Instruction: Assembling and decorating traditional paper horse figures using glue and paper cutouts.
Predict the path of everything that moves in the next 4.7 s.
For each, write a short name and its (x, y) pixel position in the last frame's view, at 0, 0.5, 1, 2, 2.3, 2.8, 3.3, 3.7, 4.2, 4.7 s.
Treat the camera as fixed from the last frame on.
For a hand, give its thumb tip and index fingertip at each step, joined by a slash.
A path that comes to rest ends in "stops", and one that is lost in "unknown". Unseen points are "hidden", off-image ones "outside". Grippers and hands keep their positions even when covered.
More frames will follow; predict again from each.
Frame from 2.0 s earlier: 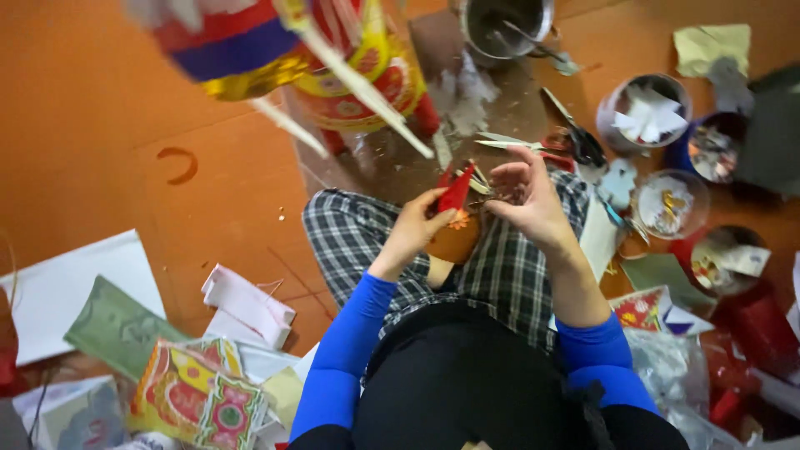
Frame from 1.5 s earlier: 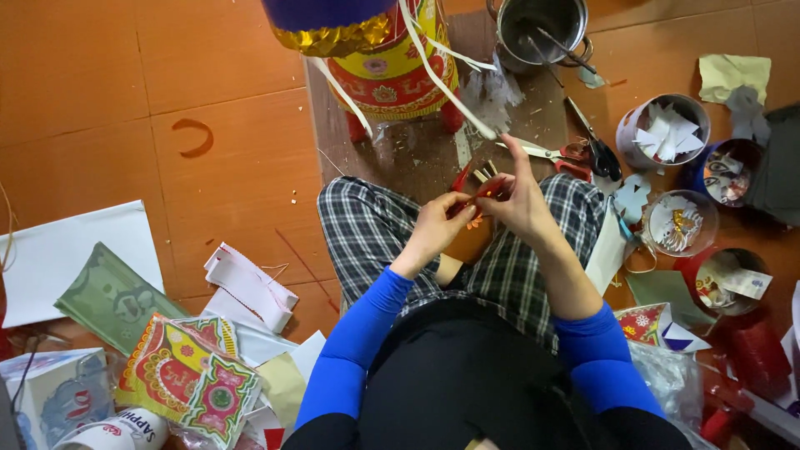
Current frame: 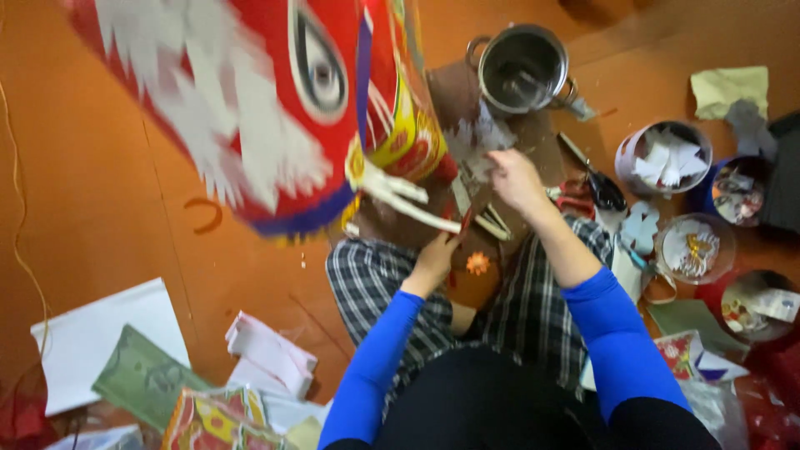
red paper horse ear: (452, 215) (440, 221) (433, 231) (407, 192) (397, 206) (386, 207) (384, 213) (387, 202) (407, 208) (425, 207)
red paper horse ear: (465, 225) (462, 242) (452, 237) (422, 196) (411, 213) (402, 219) (405, 225) (408, 211) (432, 213) (450, 201)
thin glue stick: (535, 85) (531, 86) (518, 103) (484, 242) (473, 273) (446, 287) (440, 295) (452, 277) (518, 106) (492, 256)
left hand: (453, 248)/(460, 236) (465, 251)/(460, 242) (457, 249)/(453, 242) (425, 212)/(431, 206) (417, 227)/(422, 223) (403, 231)/(407, 227) (401, 243)/(403, 248) (403, 229)/(402, 237) (431, 230)/(429, 227) (440, 237)/(447, 226)
right hand: (490, 174)/(484, 153) (543, 119)/(535, 117) (534, 143)/(533, 125) (539, 240)/(527, 225) (535, 262)/(522, 248) (526, 269)/(513, 254) (523, 262)/(513, 249) (532, 255)/(517, 244) (530, 132)/(533, 103) (448, 232)/(450, 223)

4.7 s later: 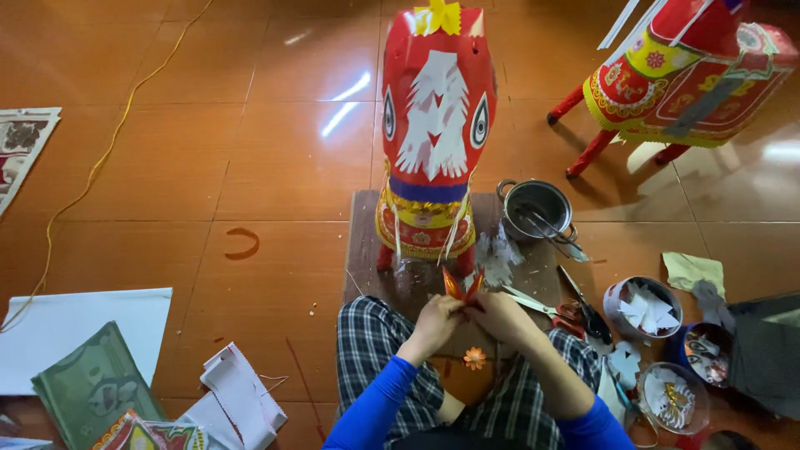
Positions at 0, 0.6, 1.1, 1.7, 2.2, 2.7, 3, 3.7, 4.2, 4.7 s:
red paper horse ear: (452, 286) (269, 159) (415, 1) outside (419, 9) outside outside outside outside outside
red paper horse ear: (475, 286) (564, 55) outside (518, 6) (530, 5) (530, 7) outside outside outside outside
left hand: (460, 316)/(468, 308) (316, 184)/(298, 160) (428, 14)/(419, 3) (434, 49)/outside (439, 70)/(469, 12) (448, 75)/(466, 14) (439, 81)/(465, 17) (444, 50)/outside (444, 58)/outside (442, 10)/outside
right hand: (468, 313)/(471, 307) (548, 101)/(556, 93) (504, 39)/(512, 24) (542, 75)/(515, 24) (538, 73)/(516, 28) (529, 72)/(510, 38) (524, 89)/(503, 62) (532, 61)/(502, 45) (524, 71)/(506, 57) (531, 74)/(500, 49)

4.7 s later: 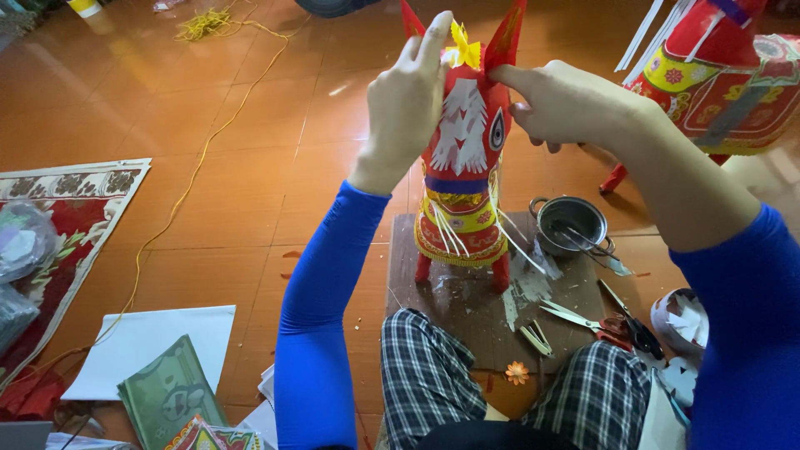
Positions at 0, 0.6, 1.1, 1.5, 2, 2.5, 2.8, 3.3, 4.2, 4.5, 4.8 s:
orange paper flower: (516, 373) (516, 373) (516, 373) (516, 373) (516, 373) (499, 377) (505, 370) (522, 365) (666, 364) (579, 336) (533, 337)
orange paper flower: hidden hidden hidden hidden hidden hidden hidden (530, 369) (719, 433) stops
left hand: (449, 61)/(446, 13) (486, 46)/outside (478, 38)/(464, 18) (406, 259)/(403, 246) (463, 363)/(464, 359) (485, 385)/(484, 378) (491, 384)/(490, 379) (504, 378)/(503, 371) (518, 378)/(523, 371) (533, 365)/(538, 371) (522, 340)/(523, 355)
right hand: (524, 106)/(498, 88) (529, 102)/(501, 84) (556, 95)/(548, 71) (551, 307)/(552, 299) (528, 373)/(524, 366) (503, 386)/(501, 385) (514, 377)/(509, 373) (532, 375)/(533, 372) (671, 376)/(667, 378) (579, 351)/(577, 348) (533, 350)/(528, 347)

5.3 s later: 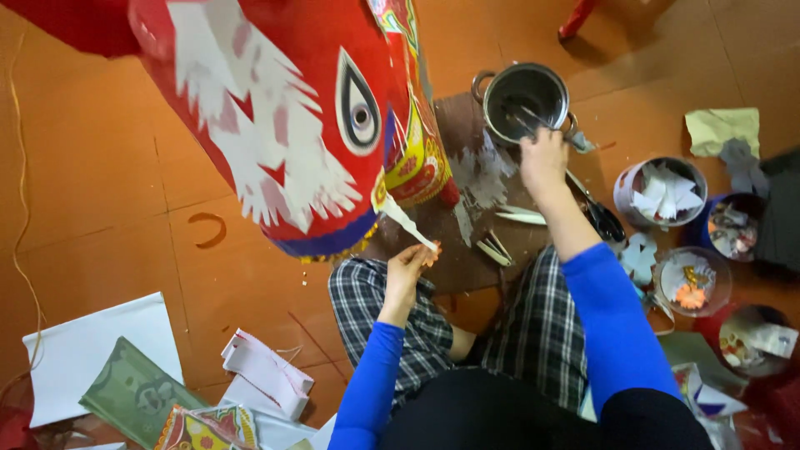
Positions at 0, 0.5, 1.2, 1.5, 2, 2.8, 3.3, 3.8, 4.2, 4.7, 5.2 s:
thin glue stick: (525, 126) (495, 149) (447, 248) (441, 267) (444, 260) (528, 117) (528, 117) (528, 117) (528, 117) hidden hidden
orange paper flower: (430, 254) (427, 253) (415, 227) (418, 228) (425, 225) (435, 216) (446, 208) (451, 249) (422, 265) (330, 180) outside
left hand: (428, 245)/(430, 245) (423, 250)/(424, 249) (406, 227)/(409, 218) (407, 227)/(412, 219) (412, 225)/(417, 219) (422, 216)/(429, 212) (435, 214)/(443, 213) (431, 256)/(449, 221) (437, 264)/(422, 255) (347, 182)/(314, 167) outside
right hand: (519, 143)/(522, 141) (500, 181)/(504, 161) (501, 272)/(495, 261) (488, 285)/(482, 273) (487, 281)/(483, 270) (533, 194)/(529, 184) (471, 220)/(456, 211) (452, 249)/(444, 237) (425, 275)/(422, 259) (346, 124)/(371, 126) outside

